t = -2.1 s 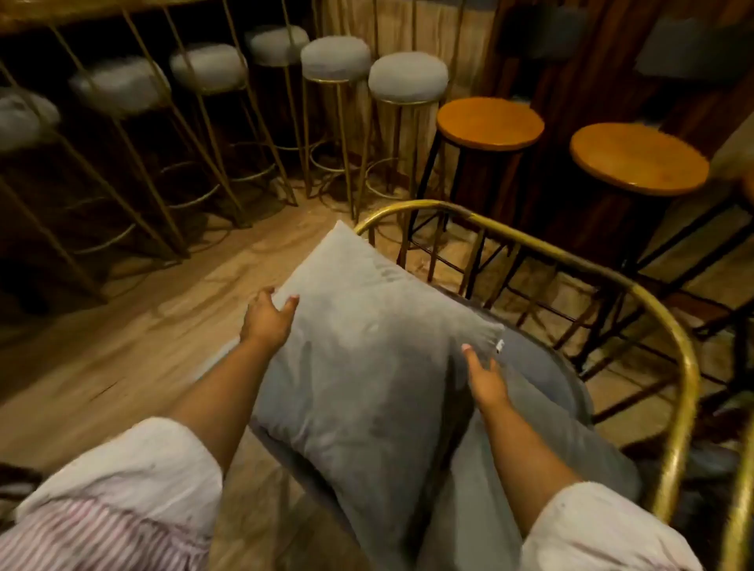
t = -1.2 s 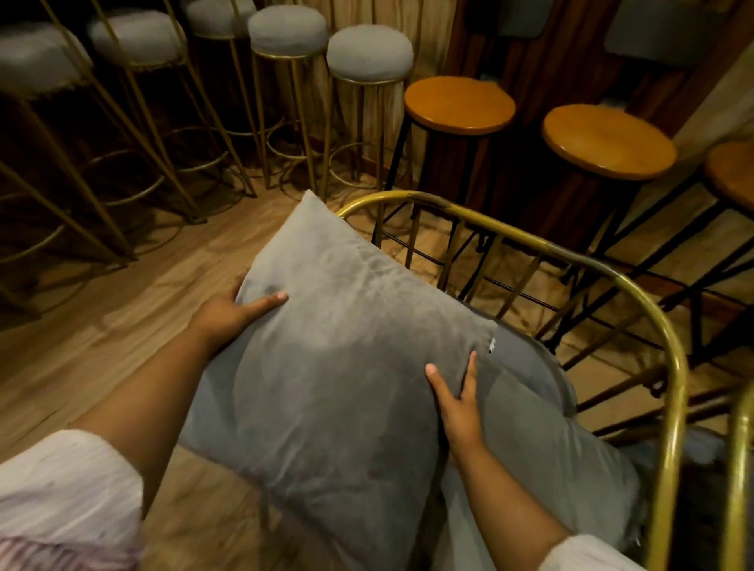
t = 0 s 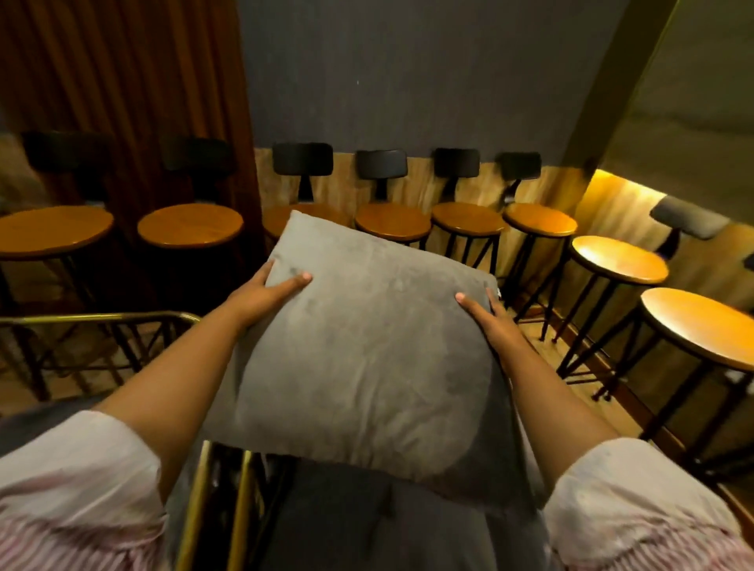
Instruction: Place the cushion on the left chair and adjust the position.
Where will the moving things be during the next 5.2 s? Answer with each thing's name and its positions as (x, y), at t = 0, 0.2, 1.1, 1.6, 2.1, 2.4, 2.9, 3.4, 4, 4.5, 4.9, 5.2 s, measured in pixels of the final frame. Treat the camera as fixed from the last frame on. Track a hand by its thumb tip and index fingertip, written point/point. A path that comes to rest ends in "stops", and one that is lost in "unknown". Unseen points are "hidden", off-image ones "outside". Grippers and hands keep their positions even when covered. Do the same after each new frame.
grey velvet cushion with side tag: (371, 353) (401, 364) (356, 419) (352, 398) (337, 379) (348, 355) (379, 373) stops
flat grey-green cushion: (126, 480) (126, 480) (126, 480) (126, 480) (126, 480) (126, 480) (126, 480) outside outside outside outside outside
left hand: (311, 269)/(277, 256) (360, 283)/(318, 274) (310, 371)/(283, 366) (322, 376)/(303, 365) (294, 370)/(278, 358) (175, 392)/(168, 371) (8, 475)/(16, 446) outside outside outside outside outside
right hand: (457, 291)/(488, 284) (485, 284)/(504, 277) (390, 344)/(409, 324) (363, 348)/(372, 322) (336, 349)/(349, 325) (262, 369)/(285, 350) (119, 464)/(150, 427) (114, 513)/(167, 471) (87, 539)/(165, 494) (42, 532)/(115, 479) (23, 538)/(130, 495) (51, 543)/(130, 500)

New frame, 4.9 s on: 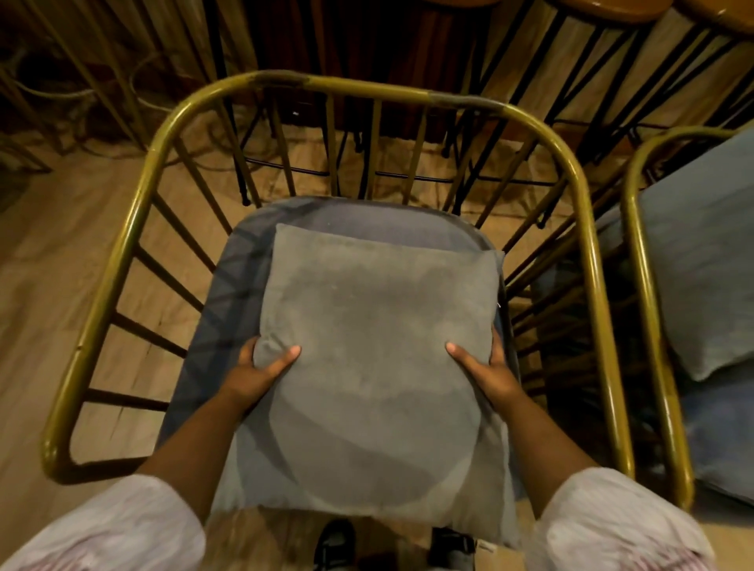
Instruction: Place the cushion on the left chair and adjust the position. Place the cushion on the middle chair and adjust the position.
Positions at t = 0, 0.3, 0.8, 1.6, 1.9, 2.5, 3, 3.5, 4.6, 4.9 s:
grey velvet cushion with side tag: (707, 253) (707, 253) (707, 253) (703, 236) (654, 252) (673, 288) (686, 291) (677, 303) (475, 182) (414, 111)
flat grey-green cushion: (375, 371) (372, 384) (371, 386) (367, 352) stops
left hand: (298, 349)/(262, 339) (296, 359)/(263, 351) (307, 351)/(273, 355) outside/(748, 158) outside/(714, 192) outside/(729, 240) outside outside outside/(415, 44) outside
right hand: (448, 347)/(482, 320) (446, 353)/(484, 326) (448, 353)/(483, 330) outside outside outside outside outside outside outside

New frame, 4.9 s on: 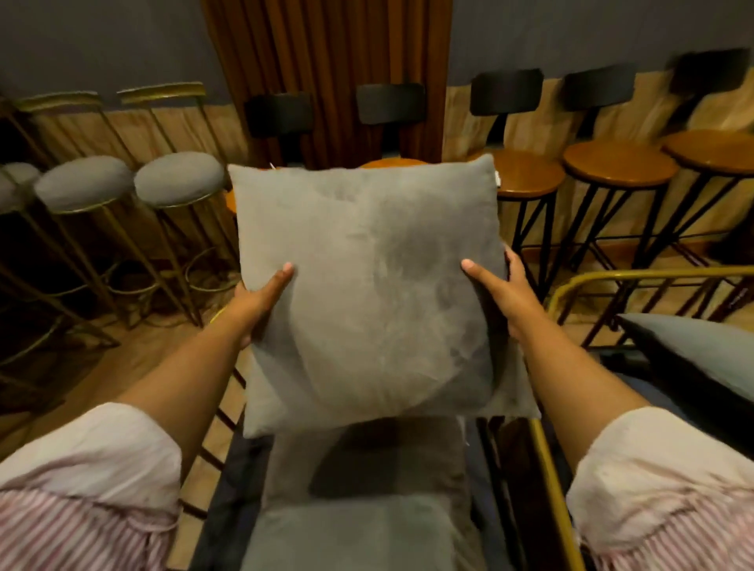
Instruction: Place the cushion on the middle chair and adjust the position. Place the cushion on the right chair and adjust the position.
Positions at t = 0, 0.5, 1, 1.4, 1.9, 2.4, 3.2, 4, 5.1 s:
grey velvet cushion with side tag: (375, 294) (365, 283) (368, 319) (370, 325) (358, 323) stops
grey velvet cushion with top tag: (701, 359) (701, 359) (701, 359) (701, 359) (701, 359) (701, 359) (701, 359) (704, 462) (524, 434)
left hand: (291, 256)/(262, 267) (297, 294)/(262, 281) (305, 334)/(274, 321) (310, 337)/(283, 327) (346, 341)/(332, 349) (637, 373)/(612, 388) outside (742, 378)/(661, 375) (534, 402)/(402, 394)
right hand: (460, 261)/(493, 245) (415, 297)/(466, 269) (409, 339)/(444, 312) (408, 347)/(447, 321) (446, 354)/(455, 333) (747, 426)/(734, 405) outside outside (642, 355)/(619, 344)

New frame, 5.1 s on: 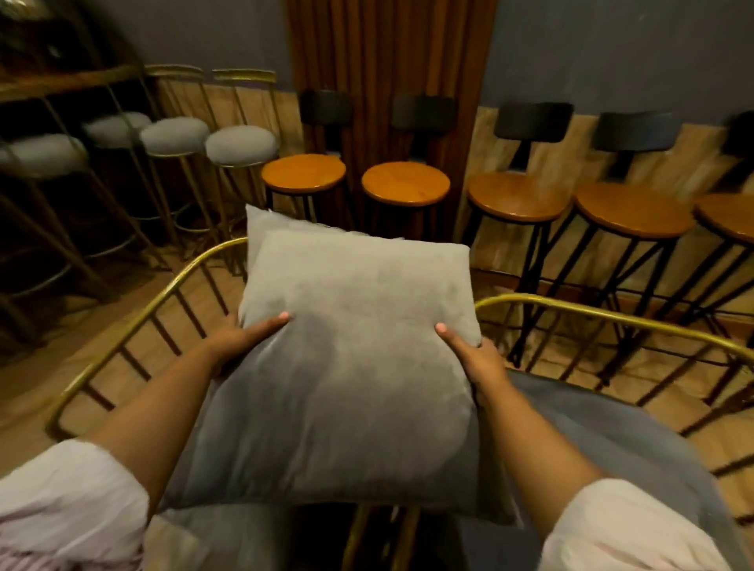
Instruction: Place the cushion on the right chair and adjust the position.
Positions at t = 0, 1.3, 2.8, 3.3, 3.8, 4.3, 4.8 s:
grey velvet cushion with top tag: (348, 371) (478, 458) (478, 458) (478, 458) (478, 458) (478, 458) (265, 361)
blue-grey cushion: (541, 547) (541, 547) outside outside outside (549, 535) (549, 535)
left hand: (294, 309)/(256, 304) (425, 372)/(400, 353) (541, 518)/(487, 494) (544, 526)/(489, 499) (544, 519)/(510, 495) (412, 386)/(394, 358) (214, 338)/(198, 330)
right hand: (437, 329)/(450, 329) (498, 408)/(498, 402) (721, 568)/(742, 559) outside (736, 569)/outside (475, 402)/(476, 389) (314, 330)/(371, 322)

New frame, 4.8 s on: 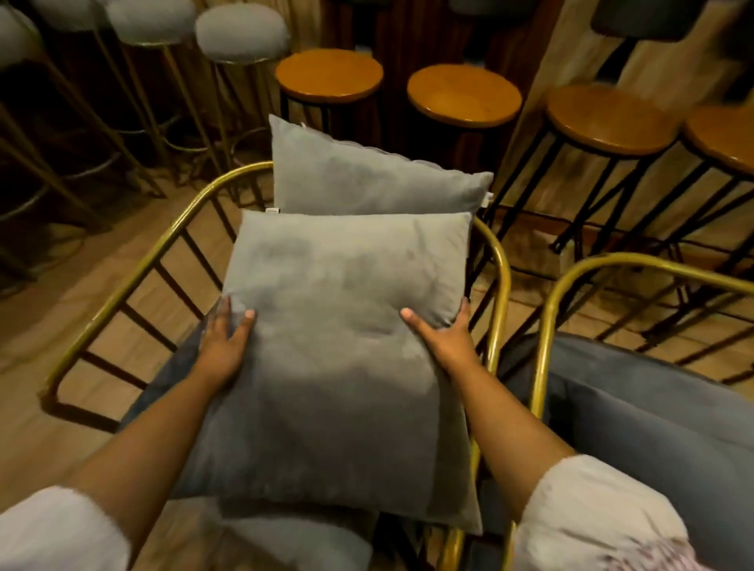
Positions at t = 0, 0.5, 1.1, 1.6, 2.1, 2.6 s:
grey velvet cushion with top tag: (342, 359) (330, 361) (631, 379) outside outside outside
left hand: (254, 311)/(227, 296) (235, 294)/(239, 301) (488, 180)/(460, 226) outside/(723, 245) (742, 294)/(678, 255) (692, 337)/(631, 302)
right hand: (400, 310)/(457, 290) (416, 310)/(445, 306) outside/(742, 330) outside outside outside

